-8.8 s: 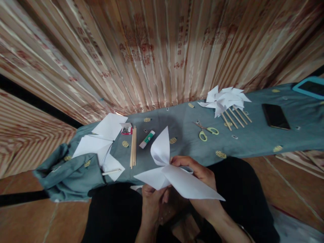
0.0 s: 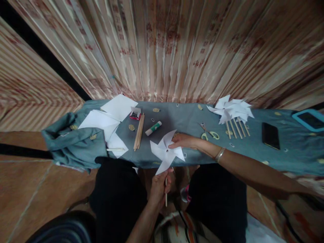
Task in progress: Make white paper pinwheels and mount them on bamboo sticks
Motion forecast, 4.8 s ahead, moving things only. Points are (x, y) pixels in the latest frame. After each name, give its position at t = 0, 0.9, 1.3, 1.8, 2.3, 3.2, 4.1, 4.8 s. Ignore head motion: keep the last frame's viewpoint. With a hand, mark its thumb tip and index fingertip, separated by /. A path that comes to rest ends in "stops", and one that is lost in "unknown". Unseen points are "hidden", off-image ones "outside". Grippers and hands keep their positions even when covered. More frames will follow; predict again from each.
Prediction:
white paper pinwheel on a bamboo stick: (167, 151) (182, 117) (181, 118) (181, 119) (180, 124) (180, 122) (183, 120) (178, 114)
left hand: (170, 169)/(173, 171) (183, 127)/(183, 132) (179, 128)/(179, 134) (181, 130)/(180, 134) (180, 136)/(179, 140) (180, 133)/(179, 137) (178, 139)/(176, 137) (173, 135)/(172, 132)

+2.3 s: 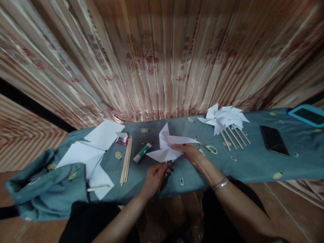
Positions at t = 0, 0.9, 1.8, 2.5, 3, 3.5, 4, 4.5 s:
white paper pinwheel on a bamboo stick: (170, 146) (169, 144) (172, 141) (165, 135) (166, 135) (160, 132) (171, 138) (174, 140)
left hand: (170, 163)/(172, 165) (169, 159)/(171, 161) (169, 166)/(168, 162) (163, 160)/(163, 156) (165, 160)/(165, 156) (163, 158)/(162, 154) (169, 167)/(169, 162) (172, 170)/(172, 165)
right hand: (170, 148)/(169, 143) (168, 149)/(168, 147) (170, 146)/(172, 142) (172, 142)/(171, 141) (169, 146)/(168, 146) (168, 157)/(165, 152) (187, 125)/(180, 131) (179, 137)/(178, 132)

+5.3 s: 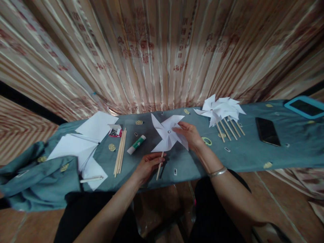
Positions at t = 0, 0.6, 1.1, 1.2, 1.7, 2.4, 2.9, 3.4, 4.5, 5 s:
white paper pinwheel on a bamboo stick: (169, 132) (166, 130) (164, 129) (165, 129) (165, 129) (164, 128) (164, 127) (162, 127) (162, 125) (159, 123)
left hand: (166, 159)/(165, 155) (165, 156)/(164, 152) (165, 155)/(164, 151) (165, 155)/(164, 151) (165, 155)/(164, 151) (165, 154)/(164, 150) (166, 158)/(163, 149) (165, 156)/(164, 149) (163, 155)/(161, 147) (160, 153)/(158, 146)
right hand: (172, 130)/(172, 124) (175, 125)/(173, 124) (174, 129)/(173, 123) (173, 129)/(172, 123) (174, 130)/(173, 126) (173, 129)/(172, 125) (172, 130)/(172, 126) (168, 134)/(167, 131) (177, 130)/(177, 129) (174, 134)/(175, 136)

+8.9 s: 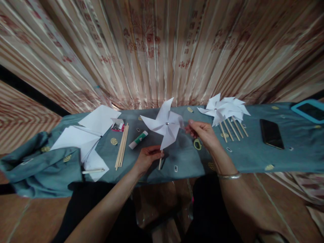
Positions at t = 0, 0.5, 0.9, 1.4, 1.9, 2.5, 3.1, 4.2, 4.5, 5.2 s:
white paper pinwheel on a bamboo stick: (167, 124) (167, 124) (164, 122) (161, 120) (161, 120) (163, 122) (165, 122) (159, 120) (161, 121) (166, 125)
left hand: (166, 155)/(164, 148) (166, 155)/(164, 147) (163, 152)/(162, 144) (163, 150)/(161, 143) (163, 150)/(162, 143) (164, 152)/(162, 144) (164, 154)/(164, 146) (161, 150)/(161, 144) (162, 151)/(163, 145) (164, 156)/(163, 152)
right hand: (186, 122)/(184, 130) (183, 125)/(182, 128) (179, 128)/(179, 131) (174, 132)/(173, 136) (170, 136)/(169, 139) (179, 129)/(179, 133) (182, 125)/(181, 127) (165, 137)/(165, 142) (162, 140)/(161, 144) (187, 121)/(187, 119)

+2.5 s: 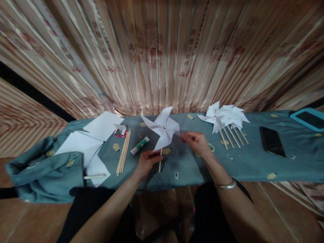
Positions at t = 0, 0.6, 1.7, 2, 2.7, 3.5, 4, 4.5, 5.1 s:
left hand: (165, 158)/(163, 151) (165, 160)/(165, 152) (162, 156)/(163, 150) (163, 157)/(164, 151) (165, 163)/(165, 158) (165, 163)/(164, 155) (163, 159)/(162, 152) stops
right hand: (180, 136)/(180, 140) (182, 131)/(182, 134) (167, 144)/(166, 148) (164, 146)/(163, 150) (188, 128)/(187, 126) (180, 133)/(177, 133) (173, 138)/(171, 140) (170, 142)/(167, 142) (166, 145)/(164, 146)

